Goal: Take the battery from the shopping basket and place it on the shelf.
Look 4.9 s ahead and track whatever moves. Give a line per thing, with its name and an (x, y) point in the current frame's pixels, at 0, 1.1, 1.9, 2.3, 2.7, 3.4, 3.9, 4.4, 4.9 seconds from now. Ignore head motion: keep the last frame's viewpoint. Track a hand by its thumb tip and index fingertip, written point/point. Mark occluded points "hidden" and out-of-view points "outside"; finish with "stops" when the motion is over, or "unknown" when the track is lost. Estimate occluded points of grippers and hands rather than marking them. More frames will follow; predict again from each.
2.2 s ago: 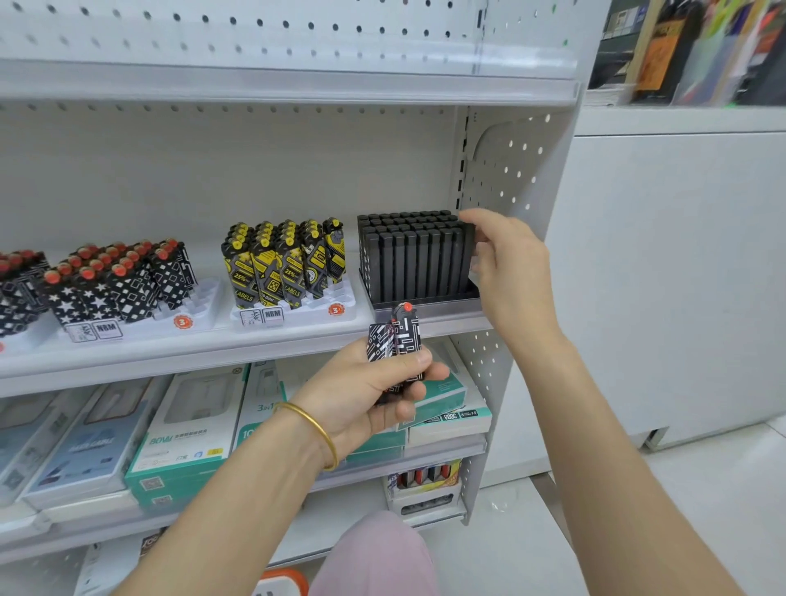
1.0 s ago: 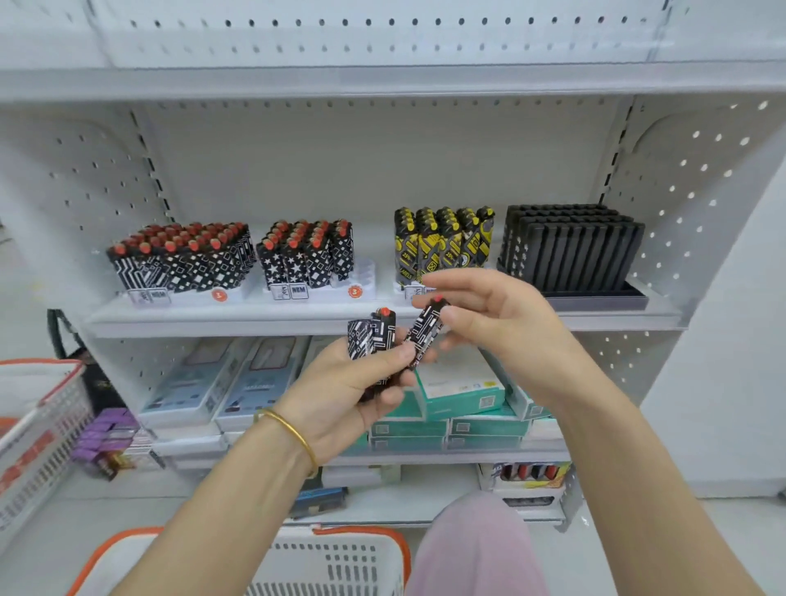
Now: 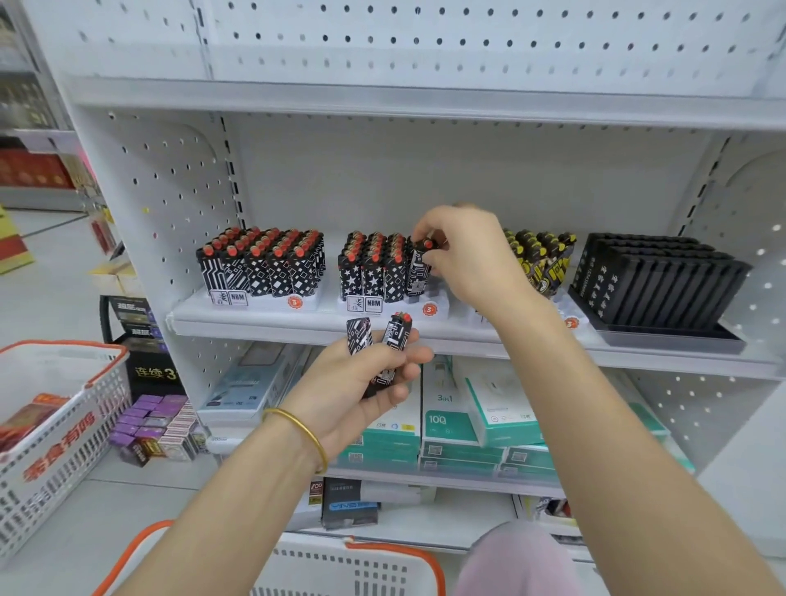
black-and-white patterned lighter with red button: (394, 344) (394, 349) (400, 333) (416, 278) (409, 274) (413, 277) hidden hidden hidden
black-and-white patterned lighter with red button: (360, 342) (359, 345) (348, 334) (355, 336) (378, 349) (410, 325) (428, 313) (439, 255) (433, 247)
left hand: (408, 355)/(421, 340) (414, 352)/(422, 339) (406, 327)/(415, 313) (408, 348)/(388, 338) (384, 355)/(390, 344) (410, 338)/(412, 310) (411, 309)/(386, 255) (436, 274)/(414, 220) (416, 277)/(403, 256)
right hand: (429, 249)/(412, 232) (406, 256)/(417, 240) (409, 307)/(400, 294) (436, 258)/(415, 238) (420, 249)/(395, 240) (419, 294)/(407, 303) (445, 297)/(424, 266) (438, 241)/(430, 229) (446, 220)/(423, 215)

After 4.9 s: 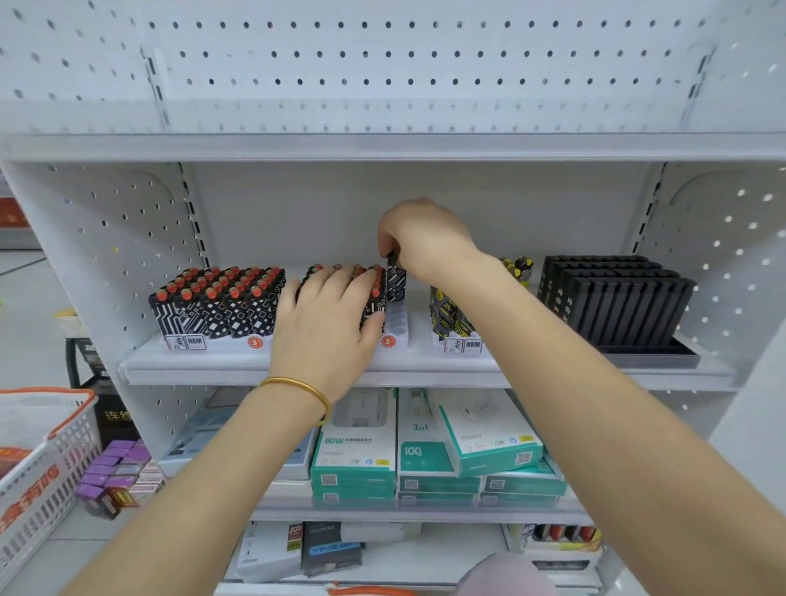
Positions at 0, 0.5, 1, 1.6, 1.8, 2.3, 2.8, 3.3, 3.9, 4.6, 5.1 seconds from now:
left hand: (376, 311)/(366, 289) (369, 314)/(362, 285) outside outside outside outside outside outside outside outside outside/(337, 579)
right hand: (406, 251)/(384, 247) (408, 263)/(384, 244) outside outside outside outside outside outside outside (335, 595)/(321, 593) (337, 576)/(322, 561)

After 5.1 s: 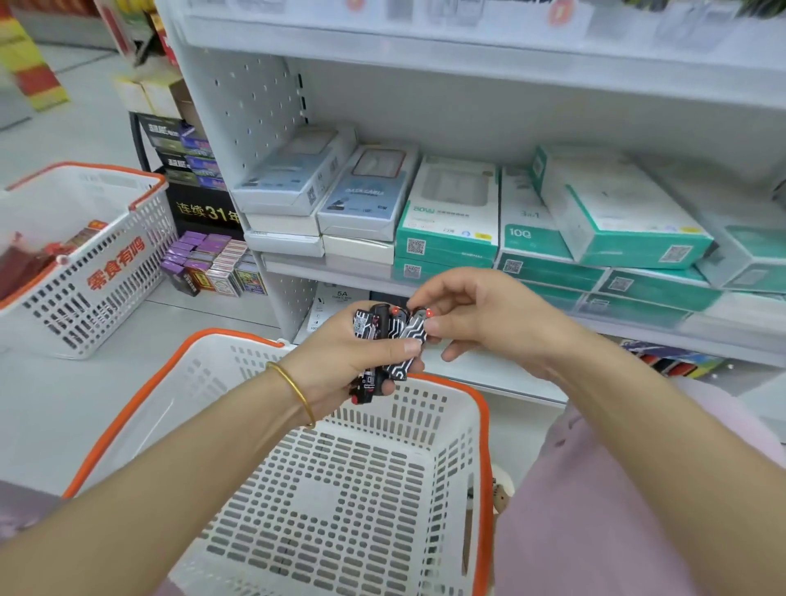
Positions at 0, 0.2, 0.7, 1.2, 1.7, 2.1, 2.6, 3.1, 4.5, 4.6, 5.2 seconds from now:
black-and-white line-patterned lighter: (411, 337) (406, 320) (413, 27) outside outside outside outside hidden hidden hidden hidden
black-and-white maze-patterned lighter: (397, 332) (389, 317) (369, 217) (499, 117) (557, 85) (567, 72) outside outside outside hidden hidden
black lighter with white characters: (378, 338) (369, 323) (340, 216) (455, 117) (517, 80) (520, 70) (521, 35) (541, 44) (572, 31) (586, 14) outside
black-and-white geometric-patterned lighter: hidden hidden hidden hidden hidden hidden hidden (527, 120) (540, 101) (549, 95) (780, 132)
black-and-white striped lighter: (365, 334) (354, 323) (319, 208) (427, 110) (486, 81) (488, 73) (482, 42) (488, 55) (499, 38) (506, 24) (757, 59)
left hand: (423, 346)/(424, 325) (415, 331)/(413, 303) (373, 227)/(379, 195) (500, 129)/(497, 94) (573, 84)/(561, 71) (575, 81)/(565, 49) (557, 58)/(576, 5) (581, 55)/(587, 32) (595, 42)/(619, 0) (605, 27)/outside outside
right hand: (421, 325)/(406, 310) (417, 302)/(404, 283) (421, 26)/outside outside outside outside outside outside outside outside outside

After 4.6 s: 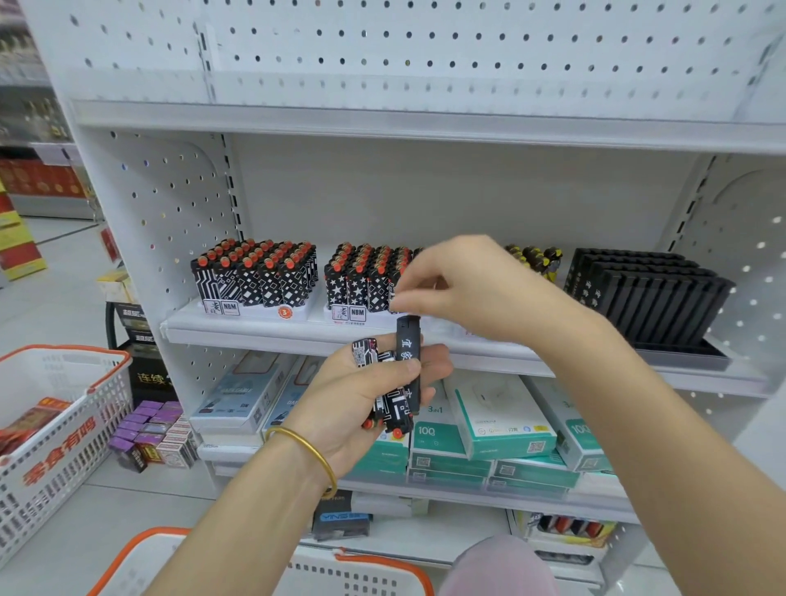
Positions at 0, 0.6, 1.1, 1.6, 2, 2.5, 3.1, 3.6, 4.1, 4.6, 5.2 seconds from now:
black lighter with white characters: (409, 361) (586, 364) (767, 302) (730, 312) (723, 313) hidden hidden hidden hidden hidden hidden
black-and-white geometric-patterned lighter: (395, 406) (527, 422) (570, 419) (594, 411) (590, 409) (577, 396) (433, 370) (404, 348) (433, 263) (422, 284) hidden
black-and-white striped lighter: (366, 366) (506, 380) (552, 375) (575, 370) (571, 366) (539, 380) (361, 382) (349, 346) (385, 365) (393, 350) (400, 319)
left hand: (421, 366)/(433, 343) (565, 386)/(574, 369) (586, 395)/(598, 366) (605, 391)/(632, 363) (602, 391)/(627, 362) (605, 402)/(590, 321) (413, 367)/(425, 346) (402, 345)/(387, 311) (399, 361)/(393, 344) (403, 360)/(411, 329) (408, 333)/(402, 310)
right hand: (389, 298)/(394, 298) (601, 349)/(597, 310) (764, 286)/outside (731, 295)/(737, 271) (761, 305)/(723, 265) (628, 319)/(599, 301) (456, 400)/(445, 381) (386, 382)/(384, 324) (425, 257)/(415, 236) (421, 264)/(410, 250) (418, 300)/(411, 297)

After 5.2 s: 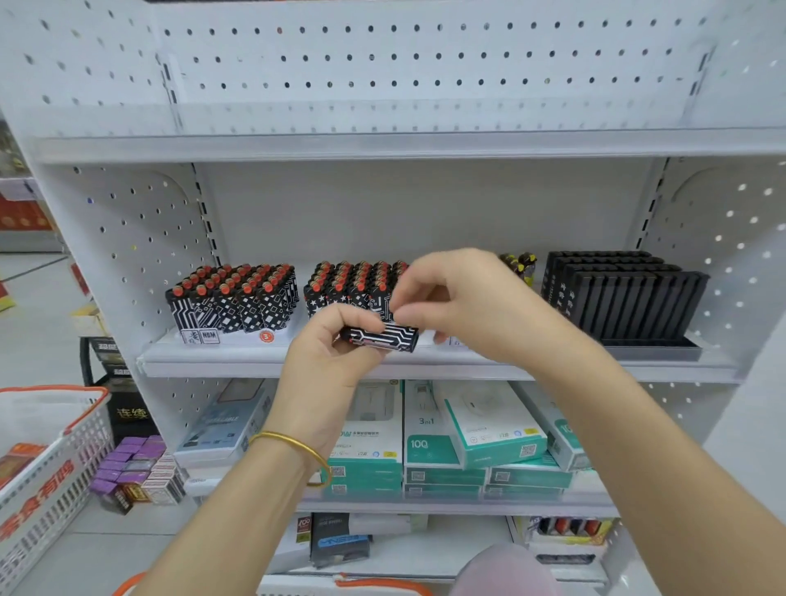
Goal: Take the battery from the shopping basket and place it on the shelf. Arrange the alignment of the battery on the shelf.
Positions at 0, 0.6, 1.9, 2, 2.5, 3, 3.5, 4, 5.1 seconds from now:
black-and-white striped lighter: (382, 335) (396, 310) hidden hidden hidden hidden hidden hidden hidden
white tray of red-topped patterned lighters: (233, 302) (233, 302) (233, 302) (233, 302) (233, 311) (217, 303) (81, 251) outside (173, 78)
left hand: (391, 348)/(383, 326) (378, 318)/(366, 281) (225, 379)/(244, 343) (205, 383)/(209, 345) (207, 346)/(184, 311) (209, 337)/(146, 280) (84, 309)/outside outside (122, 115)/(116, 125)
right hand: (398, 315)/(391, 313) (394, 304)/(386, 281) (276, 296)/(261, 278) (236, 302)/(246, 267) (184, 307)/(199, 263) (160, 288)/(171, 237) outside outside (101, 25)/(156, 2)

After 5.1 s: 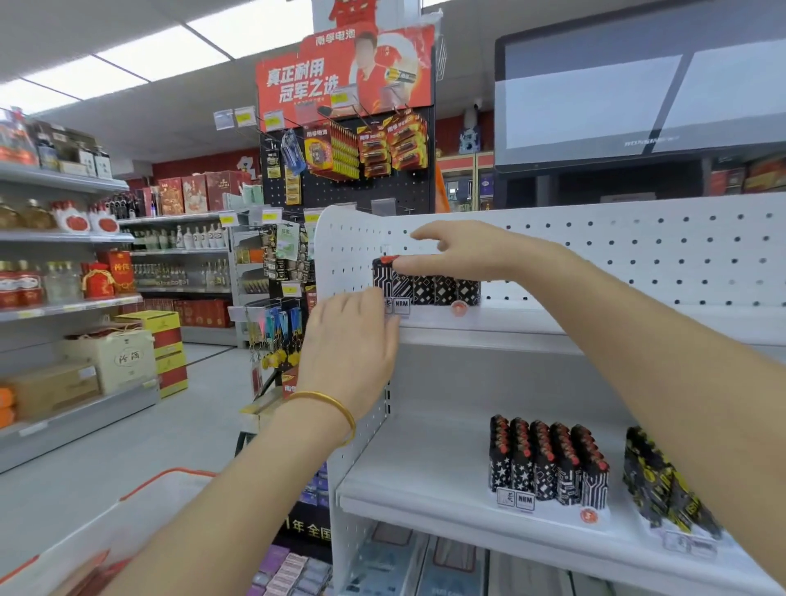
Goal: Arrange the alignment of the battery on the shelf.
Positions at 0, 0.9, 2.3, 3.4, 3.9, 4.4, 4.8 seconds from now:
white tray of red-topped star-patterned lighters: (548, 468) (548, 468) (552, 464) (584, 286) (560, 287) (552, 287) (580, 289)
left hand: (388, 310)/(377, 313) (393, 352)/(387, 313) (520, 494)/(513, 431) (485, 275)/(484, 226) (450, 303)/(473, 241) (454, 327)/(483, 279) (583, 484)/(593, 440)
right hand: (392, 260)/(408, 230) (475, 243)/(477, 200) (496, 461)/(494, 383) (539, 277)/(524, 244) (515, 278)/(505, 251) (506, 278)/(504, 243) outside/(735, 430)

